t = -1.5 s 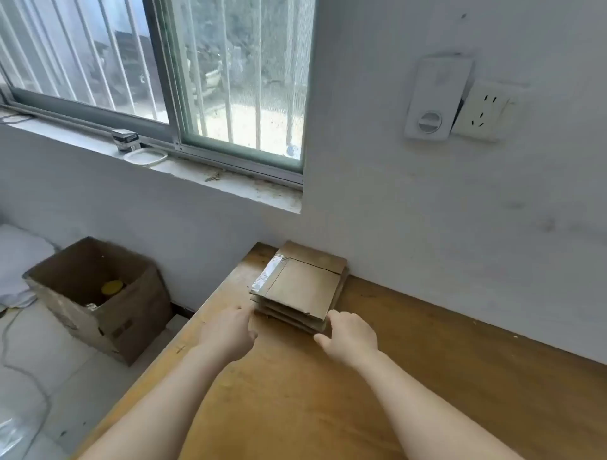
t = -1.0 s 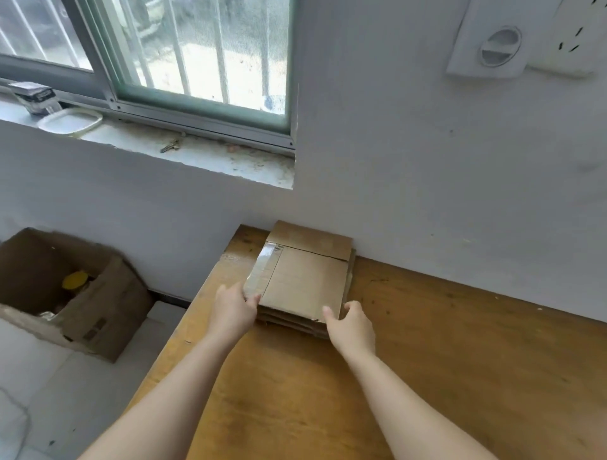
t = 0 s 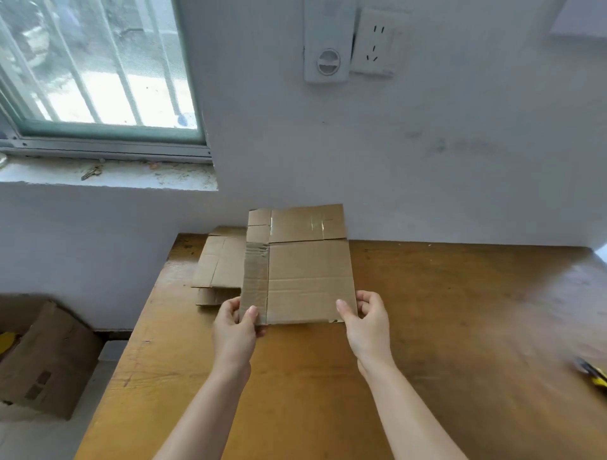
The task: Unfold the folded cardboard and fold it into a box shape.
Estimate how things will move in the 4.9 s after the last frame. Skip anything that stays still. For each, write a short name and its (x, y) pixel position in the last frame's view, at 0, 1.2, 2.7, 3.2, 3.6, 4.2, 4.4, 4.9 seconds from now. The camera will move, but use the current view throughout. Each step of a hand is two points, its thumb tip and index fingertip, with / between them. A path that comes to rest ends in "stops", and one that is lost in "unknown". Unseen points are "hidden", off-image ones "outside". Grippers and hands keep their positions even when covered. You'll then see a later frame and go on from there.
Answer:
small brown cardboard box: (298, 266) outside outside outside outside outside outside outside
left hand: (252, 306)/(249, 298) (585, 406)/(576, 395) outside outside outside outside outside outside
right hand: (339, 300)/(352, 289) outside outside outside outside outside outside outside

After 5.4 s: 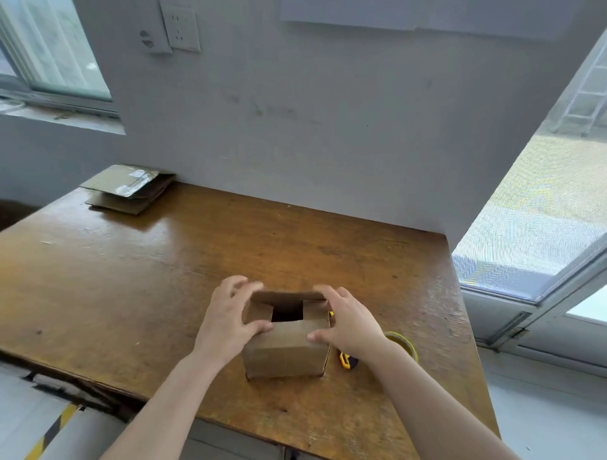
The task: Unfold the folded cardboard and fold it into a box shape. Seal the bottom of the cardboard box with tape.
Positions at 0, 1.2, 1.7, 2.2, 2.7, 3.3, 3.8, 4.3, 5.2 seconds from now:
small brown cardboard box: (286, 335) (290, 335) (266, 349) stops
yellow tape roll: (401, 349) (352, 279) (293, 295) (298, 313) (293, 299) (278, 302) (290, 304) (299, 307) (290, 311)
left hand: (273, 321)/(260, 282) (269, 322)/(265, 308) (273, 295)/(283, 299) (289, 322)/(284, 287) (268, 332)/(268, 309) (262, 294)/(256, 310) (247, 301)/(249, 313) (232, 309)/(234, 322) (244, 343)/(236, 338)
right hand: (306, 333)/(314, 281) (339, 286)/(352, 301) (272, 317)/(276, 320) (279, 278)/(297, 293) (280, 269)/(297, 282) (261, 275)/(281, 282) (260, 278)/(290, 287) (266, 276)/(283, 277) (262, 286)/(280, 294)

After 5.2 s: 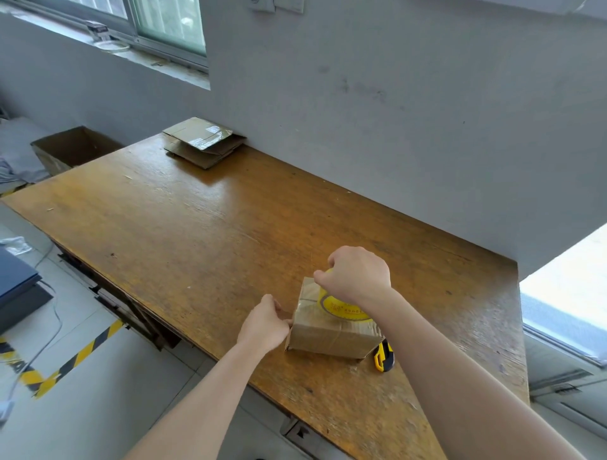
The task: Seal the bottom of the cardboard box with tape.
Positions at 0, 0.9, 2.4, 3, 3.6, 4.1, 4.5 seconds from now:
small brown cardboard box: (328, 326) (342, 332) (372, 320) (365, 320) stops
yellow tape roll: (345, 299) (345, 299) (398, 309) (407, 308) (422, 325) (423, 330) (416, 340)
left hand: (286, 315)/(279, 308) (303, 278)/(308, 269) (343, 296)/(326, 274) (350, 338)/(330, 281) (354, 336)/(332, 281) (353, 337)/(332, 283) (353, 342)/(335, 281)
right hand: (320, 267)/(334, 279) (315, 265)/(333, 282) (362, 276)/(393, 291) (374, 279)/(410, 296) (384, 291)/(422, 309) (384, 294)/(421, 314) (383, 303)/(420, 326)

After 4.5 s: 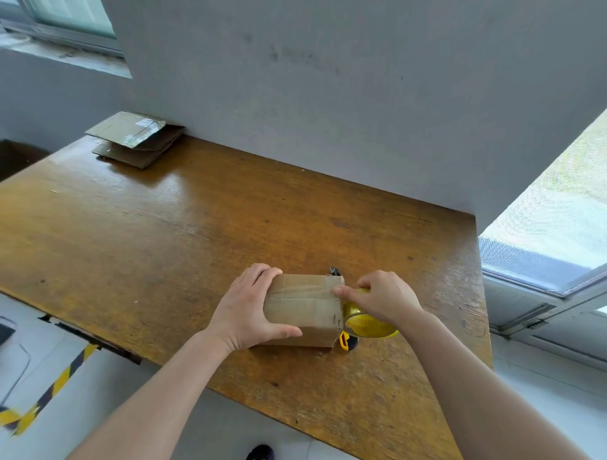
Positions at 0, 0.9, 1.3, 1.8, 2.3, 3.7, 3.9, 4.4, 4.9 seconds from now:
small brown cardboard box: (300, 310) (267, 328) (244, 324) (231, 325) (237, 316) (243, 318) stops
yellow tape roll: (370, 317) (319, 347) (283, 352) (287, 376) (281, 370) stops
yellow and black utility knife: (346, 334) (346, 334) (346, 334) (346, 334) (346, 334) (346, 334) (346, 334) (342, 306) (311, 288)
left hand: (303, 333)/(282, 270) (283, 294)/(253, 257) (252, 297)/(242, 260) (250, 298)/(246, 260) (249, 304)/(233, 288) (243, 340)/(228, 292) (241, 349)/(235, 355) (270, 343)/(265, 344) (270, 345)/(263, 344)
right hand: (333, 285)/(373, 302) (293, 301)/(321, 325) (272, 323)/(285, 346) (269, 343)/(282, 356) (255, 338)/(271, 348) (264, 369)/(264, 357) (263, 369)/(262, 354) (319, 309)/(335, 288) (306, 302)/(319, 302)

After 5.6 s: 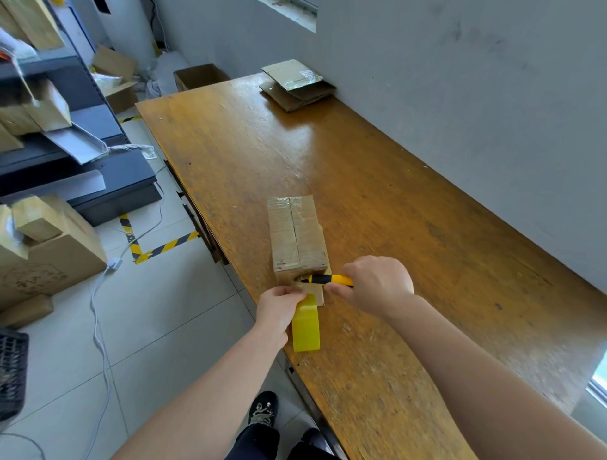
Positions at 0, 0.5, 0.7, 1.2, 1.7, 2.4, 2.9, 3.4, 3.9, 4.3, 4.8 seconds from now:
small brown cardboard box: (298, 243) (298, 243) (298, 243) (298, 243) (291, 229) (314, 217) (315, 210) (311, 215) (309, 207) (309, 205) (310, 201)
yellow tape roll: (305, 323) (300, 330) (293, 328) (293, 325) (292, 324) (301, 301) (301, 307) stops
yellow and black utility knife: (332, 280) (355, 281) (350, 281) (368, 300) (368, 305) (369, 311) stops
left hand: (306, 290)/(304, 288) (311, 295)/(306, 297) (303, 294)/(304, 294) (302, 294)/(306, 294) (299, 293)/(307, 288) (319, 323)/(336, 289) (320, 252)/(309, 206) (294, 260)/(302, 217) (300, 254)/(301, 208) (303, 252)/(302, 206) (316, 248)/(305, 204)
right hand: (324, 280)/(349, 285) (342, 276)/(357, 285) (341, 283)/(363, 281) (359, 302)/(381, 287) (298, 271)/(299, 223) (323, 255)/(323, 212) (325, 251)/(324, 210) (325, 259)/(318, 223) (314, 253)/(315, 213) (309, 232)/(323, 197) (318, 244)/(319, 238)

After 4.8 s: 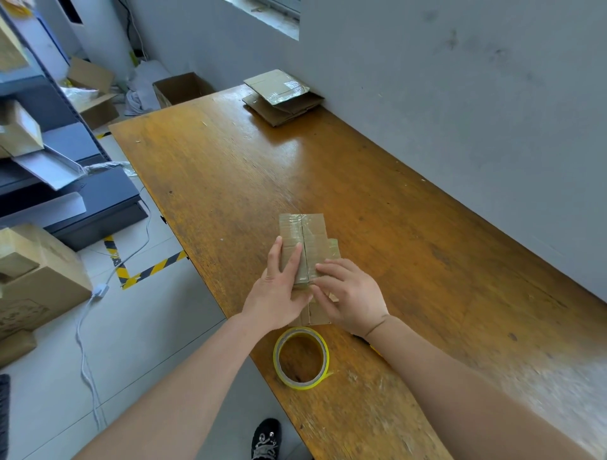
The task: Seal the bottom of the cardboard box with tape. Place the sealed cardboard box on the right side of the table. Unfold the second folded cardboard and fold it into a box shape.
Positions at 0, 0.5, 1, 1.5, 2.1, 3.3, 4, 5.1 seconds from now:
small brown cardboard box: (305, 258) (312, 233) (327, 233) (320, 249) (379, 226) outside outside (589, 304)
left hand: (314, 290)/(299, 241) (307, 255)/(291, 222) (324, 264)/(304, 224) (309, 259)/(298, 218) (357, 253)/(353, 214) outside (604, 321)/outside (218, 165)/(226, 155)
right hand: (316, 288)/(316, 282) (322, 236)/(344, 217) (343, 246)/(354, 230) (342, 225)/(351, 236) (408, 245)/(404, 243) outside outside (284, 188)/(302, 166)

